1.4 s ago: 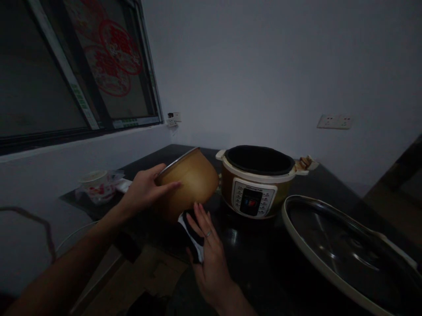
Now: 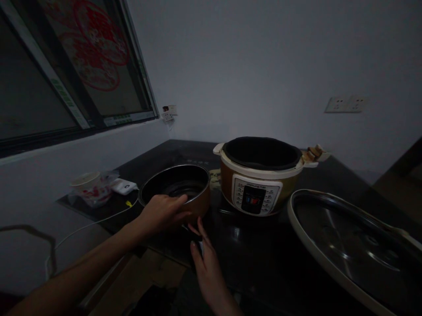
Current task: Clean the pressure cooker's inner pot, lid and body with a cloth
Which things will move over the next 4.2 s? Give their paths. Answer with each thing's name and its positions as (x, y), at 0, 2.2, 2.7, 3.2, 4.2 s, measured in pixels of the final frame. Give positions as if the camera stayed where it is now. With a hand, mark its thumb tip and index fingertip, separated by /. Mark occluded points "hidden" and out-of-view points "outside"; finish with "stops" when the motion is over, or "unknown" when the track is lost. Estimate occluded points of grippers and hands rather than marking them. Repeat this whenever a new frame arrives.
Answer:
gold inner pot: (177, 193) (187, 199) stops
black and grey cloth: (194, 237) (267, 274) (269, 235) (289, 226) (247, 252)
pressure cooker lid: (355, 248) (355, 248) (355, 248) (356, 248) (314, 272)
right hand: (190, 245)/(194, 221) (271, 276)/(268, 250) outside outside outside/(416, 297)

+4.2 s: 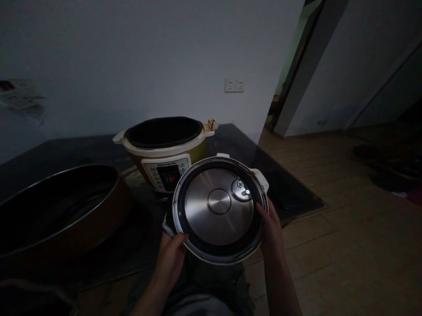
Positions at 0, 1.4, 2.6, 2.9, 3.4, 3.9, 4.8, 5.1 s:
black and grey cloth: (169, 225) (213, 224) (218, 211) (210, 192) (194, 208) (196, 225) (217, 191) (227, 204)
pressure cooker lid: (219, 209) (212, 219) stops
left hand: (189, 231)/(181, 219) (210, 243)/(219, 213) (212, 228)/(225, 212) (211, 209)/(217, 189) (193, 229)/(202, 208) (195, 247)/(209, 227) (216, 208)/(224, 190) (219, 222)/(236, 208)

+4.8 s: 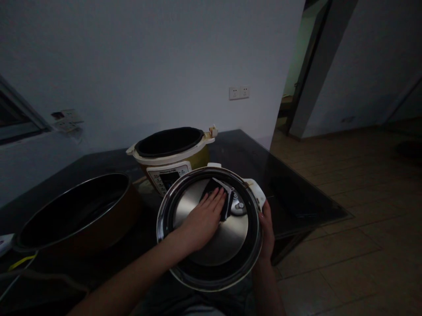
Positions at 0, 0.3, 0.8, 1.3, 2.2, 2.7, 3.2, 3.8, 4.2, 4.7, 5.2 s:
black and grey cloth: (218, 197) (227, 210) (228, 208) (230, 207) (231, 221) (231, 218) (225, 240) (186, 231) (185, 215) (210, 190) (226, 198)
left hand: (216, 214)/(225, 196) (219, 229)/(237, 214) (220, 225)/(239, 204) (225, 228)/(240, 205) (234, 246)/(247, 221) (235, 247)/(247, 221) (236, 288)/(244, 248) (186, 270)/(193, 238) (186, 231)/(187, 212) (217, 206)/(217, 184) (232, 220)/(236, 194)
right hand: (260, 211)/(261, 195) (259, 210)/(260, 195) (259, 212)/(262, 196) (258, 212)/(261, 196) (256, 212)/(258, 195) (257, 208)/(259, 191) (250, 209)/(254, 189) (247, 210)/(256, 190) (248, 213)/(260, 193) stops

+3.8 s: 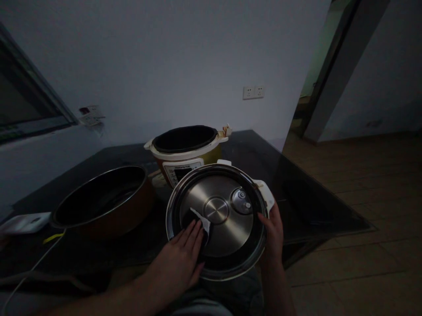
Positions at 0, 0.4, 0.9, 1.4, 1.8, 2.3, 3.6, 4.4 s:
black and grey cloth: (196, 226) (196, 211) (222, 188) (238, 197) (226, 189) (198, 208) (242, 224) (201, 213)
left hand: (196, 263)/(203, 234) (196, 226)/(198, 208) (227, 205)/(228, 183) (243, 220)/(248, 194) (229, 209)/(233, 187) (195, 227)/(201, 206) (253, 254)/(259, 227) (212, 235)/(209, 210)

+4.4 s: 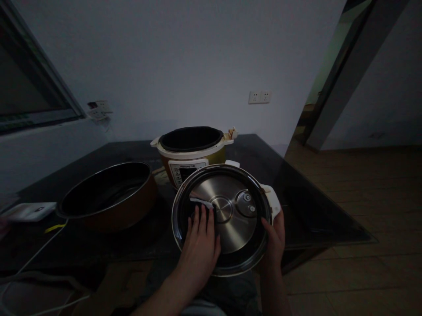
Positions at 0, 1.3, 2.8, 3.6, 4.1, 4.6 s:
black and grey cloth: (203, 213) (207, 203) (206, 221) (227, 204) (218, 196) (239, 197)
left hand: (213, 236)/(211, 211) (212, 226)/(217, 204) (213, 246)/(213, 221) (238, 228)/(238, 205) (227, 216)/(228, 194) (246, 217)/(250, 193)

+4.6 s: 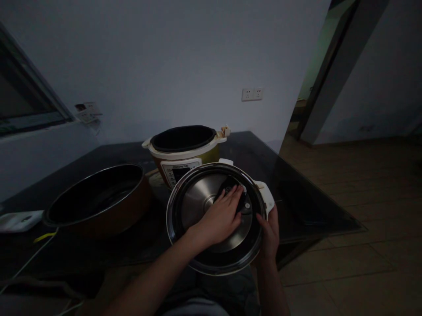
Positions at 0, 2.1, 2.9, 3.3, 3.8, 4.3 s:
black and grey cloth: (233, 195) (262, 224) (218, 275) (188, 258) (170, 218) (187, 173)
left hand: (240, 214)/(244, 190) (266, 253)/(268, 217) (204, 290)/(223, 272) (180, 269)/(195, 262) (162, 227)/(172, 227) (179, 185)/(186, 190)
right hand: (258, 213)/(269, 196) (268, 211)/(268, 196) (260, 209)/(265, 194) stops

